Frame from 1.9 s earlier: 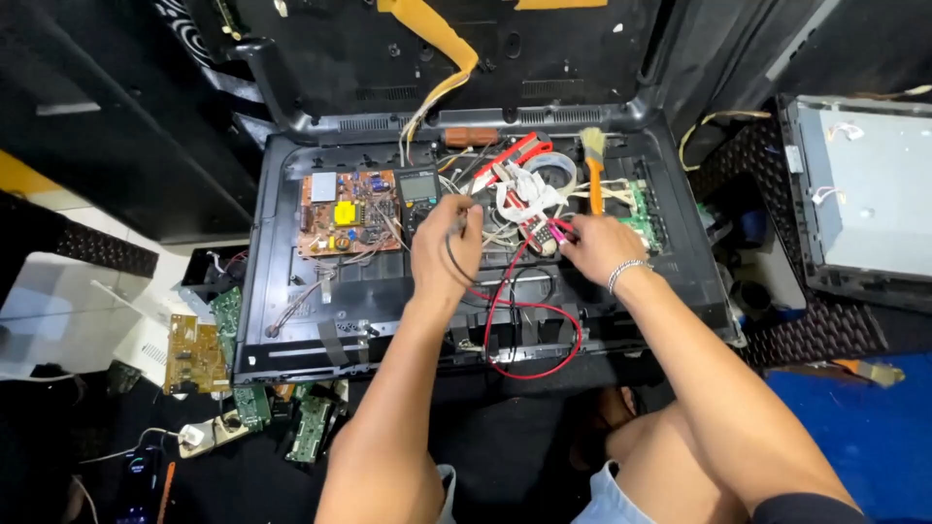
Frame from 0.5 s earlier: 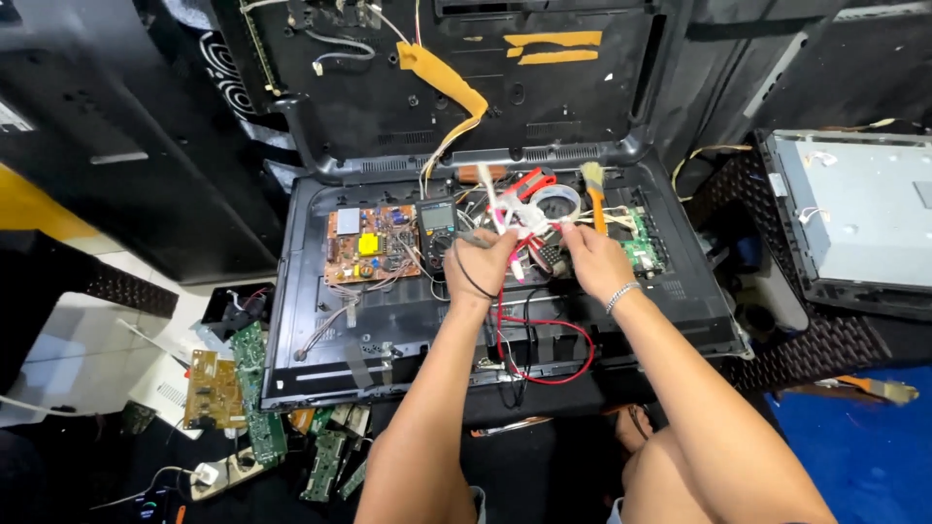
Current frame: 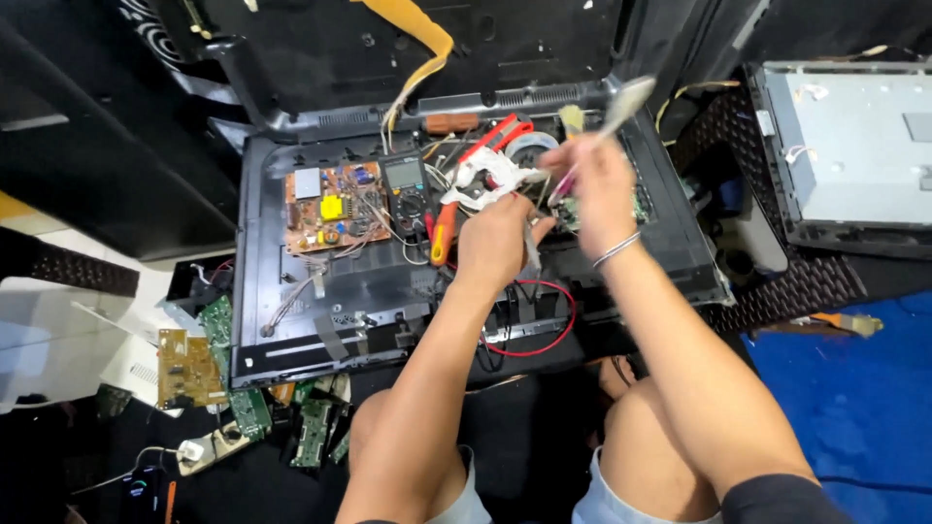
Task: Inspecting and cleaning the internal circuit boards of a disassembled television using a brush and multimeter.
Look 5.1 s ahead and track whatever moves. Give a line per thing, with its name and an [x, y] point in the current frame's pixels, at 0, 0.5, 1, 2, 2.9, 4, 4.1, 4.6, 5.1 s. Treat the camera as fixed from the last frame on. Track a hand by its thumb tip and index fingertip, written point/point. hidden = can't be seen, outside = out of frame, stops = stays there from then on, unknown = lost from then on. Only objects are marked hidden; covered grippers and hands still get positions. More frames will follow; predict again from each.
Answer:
pink and white toothbrush: [594, 146] [633, 254] [620, 251] [667, 227] [671, 200] [675, 159] [659, 141] [687, 182] [717, 247]
left hand: [548, 226]/[527, 221] [540, 231]/[544, 210] [534, 229]/[529, 214] [528, 239]/[523, 223] [527, 235]/[523, 220] [523, 237]/[519, 222] [523, 239]/[521, 224] [527, 235]/[522, 221] [530, 230]/[527, 216]
right hand: [585, 139]/[561, 151] [651, 256]/[652, 259] [632, 250]/[644, 250] [679, 241]/[672, 235] [678, 215]/[666, 190] [689, 167]/[666, 151] [664, 155]/[654, 132] [698, 207]/[681, 180] [734, 270]/[714, 243]

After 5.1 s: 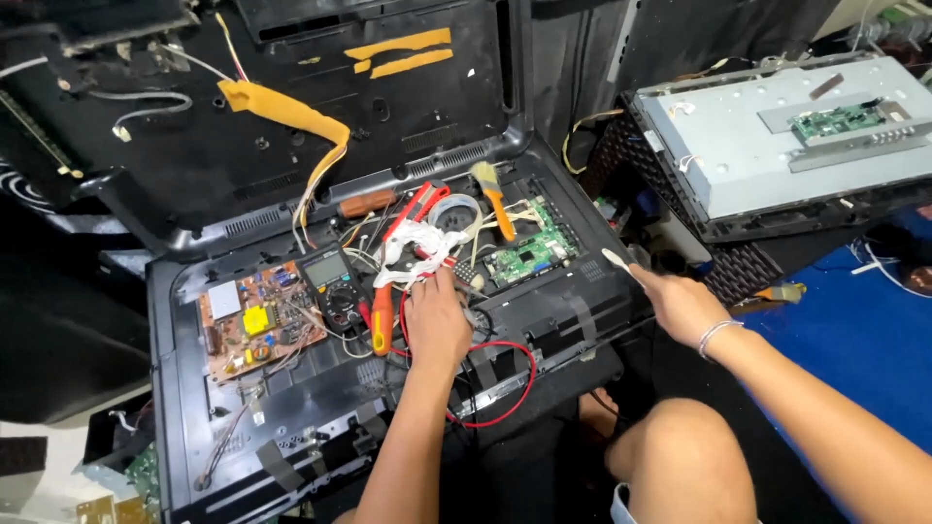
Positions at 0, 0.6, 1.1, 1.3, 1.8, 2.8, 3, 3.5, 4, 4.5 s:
pink and white toothbrush: [635, 274] [586, 226] [588, 238] [602, 273] [592, 260] [606, 274] [595, 267] [566, 237] [540, 209] [545, 199]
right hand: [655, 292]/[631, 270] [594, 237]/[575, 221] [600, 255]/[584, 235] [610, 293]/[601, 268] [593, 283]/[590, 257] [625, 289]/[602, 265] [613, 282]/[590, 258] [585, 261]/[563, 233] [553, 222]/[537, 202] [554, 207]/[550, 202]

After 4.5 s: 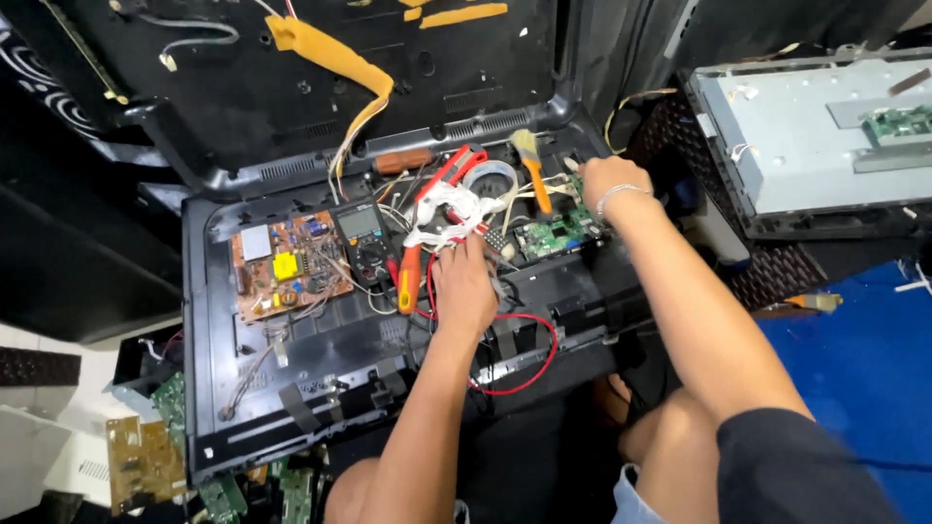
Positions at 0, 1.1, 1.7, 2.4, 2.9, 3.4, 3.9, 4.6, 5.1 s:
pink and white toothbrush: [585, 173] [610, 155] [591, 156] [576, 153] [602, 132] [540, 148] [508, 230] stops
orange-handled paintbrush: [533, 167] [533, 167] [533, 167] [533, 167] [556, 158] [551, 159] [570, 146] [566, 120] [567, 100]
right hand: [594, 182]/[590, 177] [615, 167]/[610, 165] [600, 168]/[596, 153] [597, 158]/[596, 159] [620, 141]/[615, 149] [554, 169]/[549, 167] [564, 171]/[561, 150] [566, 129]/[563, 128] [570, 103]/[580, 104]

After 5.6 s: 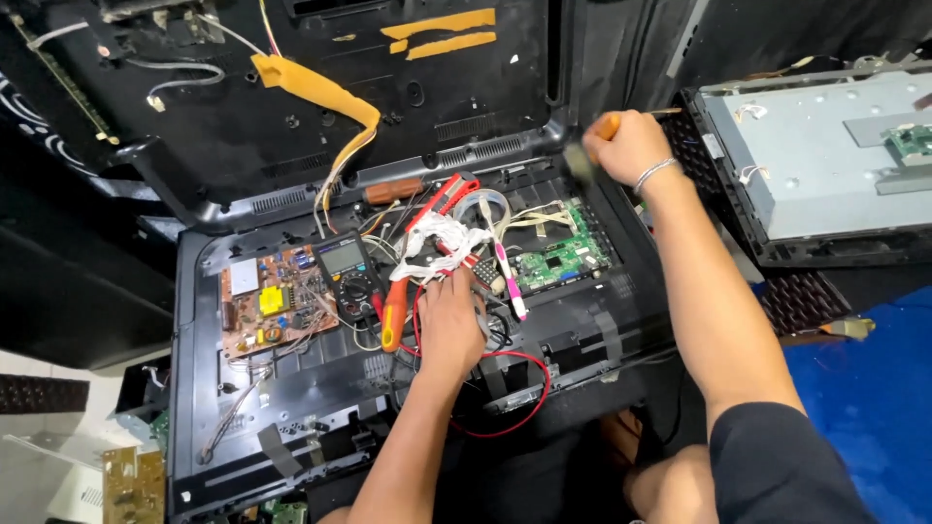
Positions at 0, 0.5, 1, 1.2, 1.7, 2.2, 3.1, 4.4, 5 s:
orange-handled paintbrush: [594, 141] [603, 168] [561, 169] [544, 171] [535, 167] [543, 167] [529, 169] [528, 181] [503, 168]
roll of clear tape: [482, 214] [482, 214] [482, 214] [482, 214] [482, 214] [482, 214] [482, 214] [520, 226] [521, 233]
right hand: [588, 144]/[590, 145] [588, 147]/[595, 174] [547, 163]/[556, 176] [533, 158]/[535, 173] [524, 172]/[536, 179] [527, 168]/[533, 185] [516, 157]/[517, 176] [543, 206]/[523, 189] [498, 169]/[508, 172]

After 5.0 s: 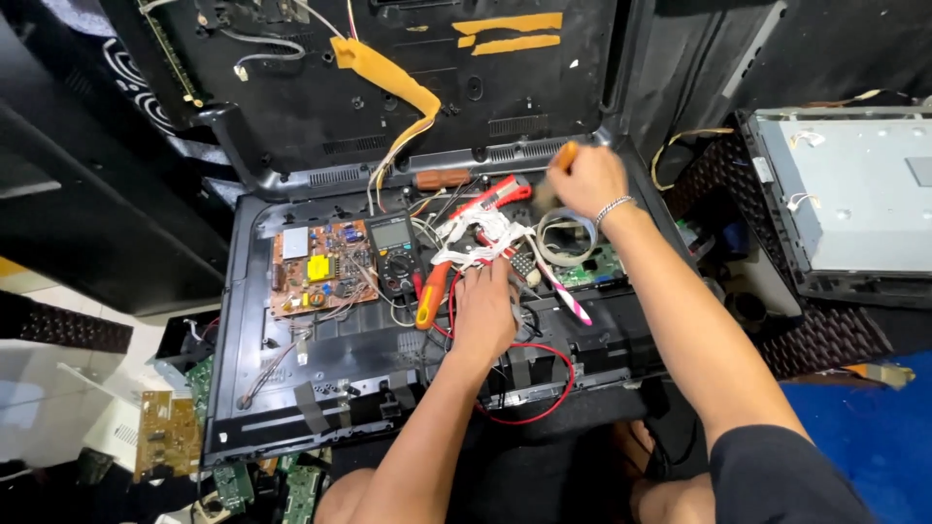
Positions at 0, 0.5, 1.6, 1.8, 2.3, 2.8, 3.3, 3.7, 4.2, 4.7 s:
orange-handled paintbrush: [556, 172] [560, 176] [579, 160] [577, 164] [565, 159] [611, 146] [611, 151] [575, 172] [606, 152] [605, 155]
right hand: [552, 171]/[561, 176] [554, 180]/[566, 189] [581, 155]/[589, 164] [579, 163]/[582, 167] [569, 175]/[573, 173] [609, 156]/[611, 160] [611, 152]/[608, 149] [570, 181]/[561, 178] [608, 164]/[602, 160] [595, 168]/[590, 158]

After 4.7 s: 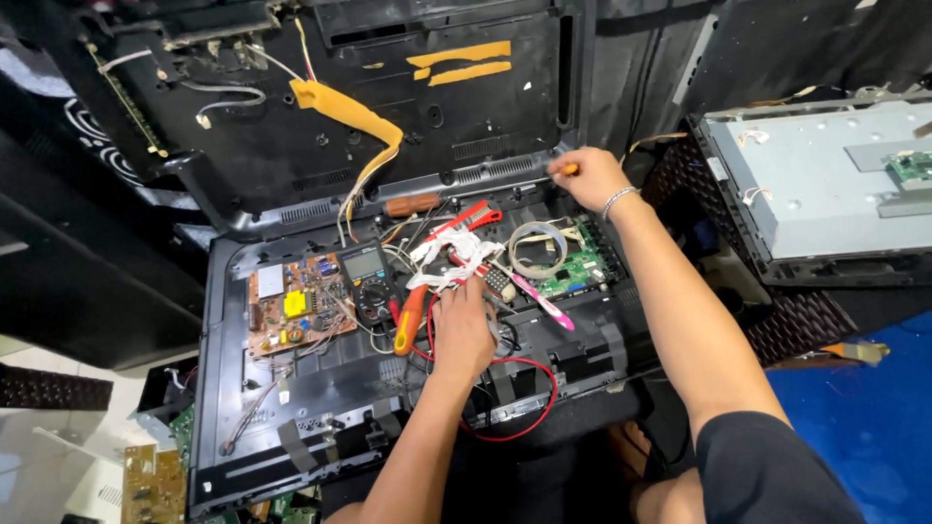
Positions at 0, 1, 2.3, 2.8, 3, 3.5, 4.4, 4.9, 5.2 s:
orange-handled paintbrush: [565, 167] [603, 168] [606, 168] [594, 169] [602, 162] [602, 159] [600, 166] [594, 154] [590, 169]
right hand: [556, 181]/[551, 172] [592, 176]/[597, 172] [602, 178]/[602, 172] [587, 182]/[586, 168] [596, 176]/[599, 164] [595, 172]/[594, 159] [602, 173]/[591, 166] [590, 167]/[588, 165] [590, 179]/[584, 179]

